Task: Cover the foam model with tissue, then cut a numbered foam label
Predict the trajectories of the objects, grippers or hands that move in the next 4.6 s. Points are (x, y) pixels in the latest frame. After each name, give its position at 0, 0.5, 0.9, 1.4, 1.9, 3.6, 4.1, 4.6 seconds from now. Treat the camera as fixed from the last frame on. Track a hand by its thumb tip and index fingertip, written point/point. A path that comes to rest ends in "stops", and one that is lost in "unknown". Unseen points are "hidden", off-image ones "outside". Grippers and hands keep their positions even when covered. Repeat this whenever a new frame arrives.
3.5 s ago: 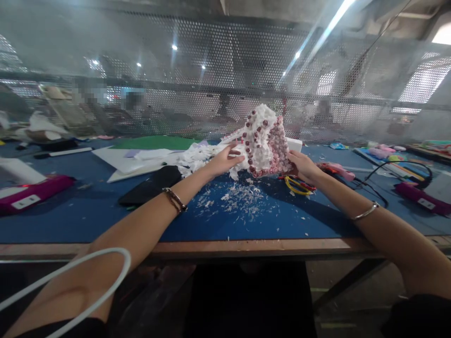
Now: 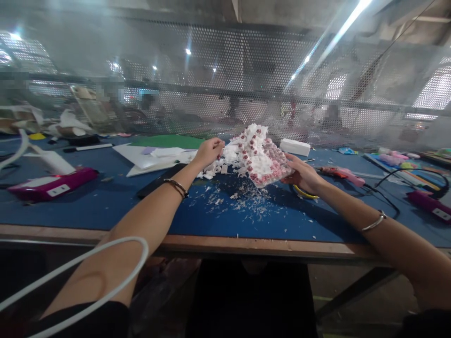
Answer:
pink and white tissue-covered foam model: (261, 157) (264, 141) (260, 141) (259, 129) (217, 107) (233, 126) (248, 122) (250, 138)
small white tissue scrap: hidden hidden hidden (300, 153) (300, 167) (292, 171) stops
left hand: (225, 144)/(223, 149) (255, 156)/(253, 151) (240, 145)/(237, 147) (233, 126)/(232, 129) (192, 110)/(194, 111) (215, 123)/(208, 129) (236, 118)/(231, 124) (234, 126)/(233, 129)
right hand: (286, 163)/(281, 156) (282, 162)/(285, 148) (299, 131)/(299, 129) (298, 135)/(299, 137) (300, 162)/(304, 160) (273, 225)/(257, 221) (269, 216)/(257, 218) (271, 218)/(258, 217)

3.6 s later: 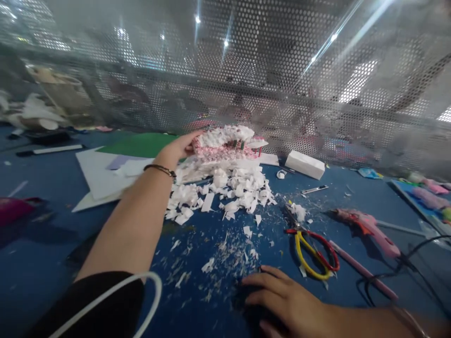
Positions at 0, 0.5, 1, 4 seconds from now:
pink and white tissue-covered foam model: (224, 145) (245, 135) (246, 154) (244, 179)
white foam sheet with angled edges: (109, 175) (109, 175) (109, 175) (133, 138)
green sheet: (137, 145) (137, 145) (137, 145) (163, 126)
left hand: (206, 131)/(196, 139) (234, 125)/(228, 131) (231, 133)/(231, 135) (122, 116)/(125, 120)
right hand: outside/(237, 312) (253, 327)/(236, 314) (257, 320)/(238, 313) (283, 257)/(283, 258)

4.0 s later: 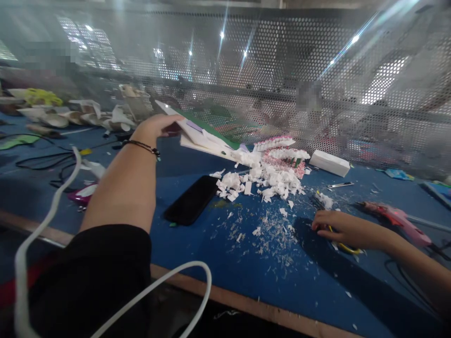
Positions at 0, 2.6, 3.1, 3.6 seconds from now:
rectangular white foam board: (208, 150) (196, 157) stops
white foam sheet with angled edges: (197, 134) (200, 125) (224, 101) (229, 103)
green sheet: (210, 127) (217, 122) (231, 114) (228, 112)
left hand: (187, 119)/(186, 121) (229, 156)/(229, 151) (226, 162)/(234, 158) (221, 162)/(235, 157)
right hand: (316, 232)/(314, 235) (228, 150)/(229, 149) (243, 137)/(241, 139) (249, 139)/(249, 139)

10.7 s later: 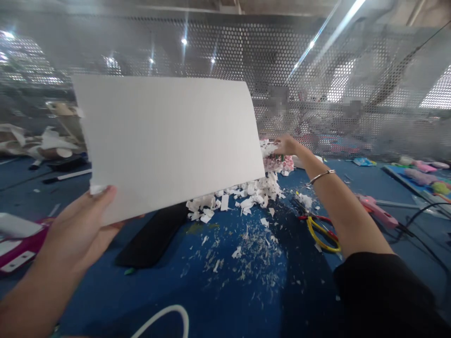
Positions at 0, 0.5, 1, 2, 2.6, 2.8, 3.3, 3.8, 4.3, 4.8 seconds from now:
pink and white tissue-covered foam model: (276, 157) (303, 123) (296, 150) (255, 204) (256, 203) (256, 207) (257, 210) (253, 211) stops
rectangular white foam board: (169, 141) (221, 206) (258, 253) (286, 275) stops
left hand: (123, 186)/(129, 175) (160, 233)/(158, 212) (191, 291)/(190, 237) (214, 199)/(214, 188) (227, 193)/(228, 196) (230, 208)/(230, 197) (226, 232)/(229, 192) (224, 249)/(232, 200) stops
right hand: (274, 152)/(274, 144) (312, 116)/(322, 104) (318, 143)/(320, 124) (267, 196)/(264, 183) (265, 196)/(263, 184) (267, 202)/(268, 170) (288, 233)/(289, 195) (289, 228)/(290, 220) (283, 234)/(292, 226) (305, 222)/(302, 223)

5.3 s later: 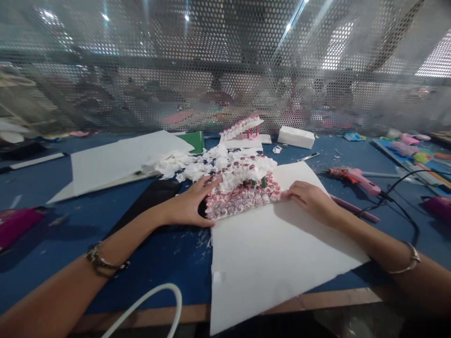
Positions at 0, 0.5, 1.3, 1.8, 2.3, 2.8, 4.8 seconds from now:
pink and white tissue-covered foam model: (242, 190) (241, 189) (239, 189) (225, 187) (220, 190) (221, 194) (231, 200)
red and yellow scissors: hidden hidden hidden hidden (322, 200) (332, 208) (279, 162)
left hand: (213, 223)/(220, 179) (213, 222)/(219, 178) (213, 218)/(217, 178) (195, 217)/(205, 178) (187, 220)/(199, 181) (188, 221)/(200, 183) (198, 231)/(209, 189)
right hand: (291, 194)/(284, 198) (320, 154)/(313, 158) (321, 163)/(316, 170) (327, 205)/(314, 204) (328, 213)/(330, 217) (344, 210)/(351, 216) (294, 162)/(294, 157)

